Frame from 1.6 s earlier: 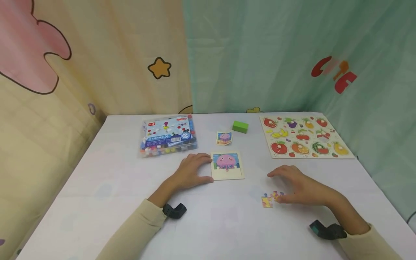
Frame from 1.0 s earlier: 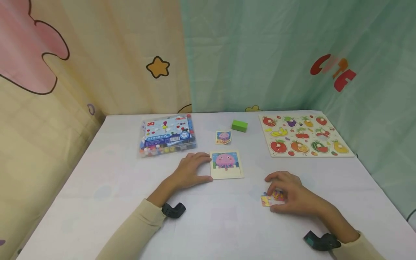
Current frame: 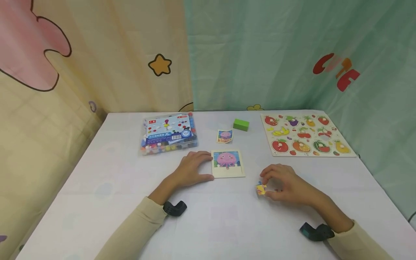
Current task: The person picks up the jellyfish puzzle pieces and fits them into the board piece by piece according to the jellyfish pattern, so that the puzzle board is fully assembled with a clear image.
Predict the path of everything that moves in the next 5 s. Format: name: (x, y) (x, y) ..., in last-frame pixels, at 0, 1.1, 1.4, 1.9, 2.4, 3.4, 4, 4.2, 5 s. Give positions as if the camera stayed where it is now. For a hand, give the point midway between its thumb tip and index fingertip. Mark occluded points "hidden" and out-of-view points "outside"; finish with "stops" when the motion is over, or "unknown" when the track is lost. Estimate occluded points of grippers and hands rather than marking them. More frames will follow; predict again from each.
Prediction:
yellow and blue corner puzzle piece: (261, 189) (219, 170) stops
right hand: (264, 192) (220, 172) (220, 172) (219, 171) (219, 172) (277, 190) (284, 198) (284, 198) (278, 194)

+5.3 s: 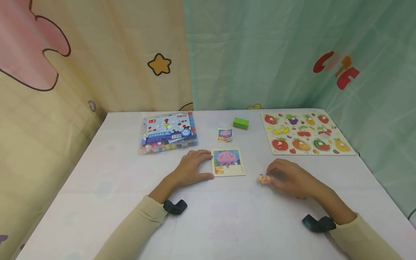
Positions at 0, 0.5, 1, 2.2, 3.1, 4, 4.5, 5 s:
pink and orange edge puzzle piece: (264, 179) (229, 169) stops
right hand: (268, 180) (231, 169) (231, 171) (230, 170) (230, 171) (226, 171) (228, 169) (275, 178)

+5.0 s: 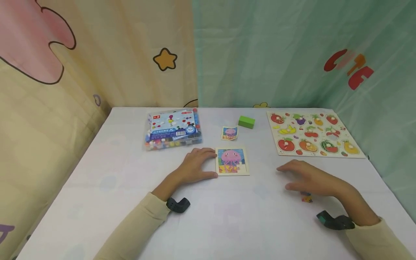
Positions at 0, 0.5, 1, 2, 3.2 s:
blue, pink and yellow corner puzzle piece: (307, 198) (307, 198) (305, 193) (267, 163) (241, 169)
right hand: (280, 180) (309, 196) (308, 196) (269, 166) (244, 170)

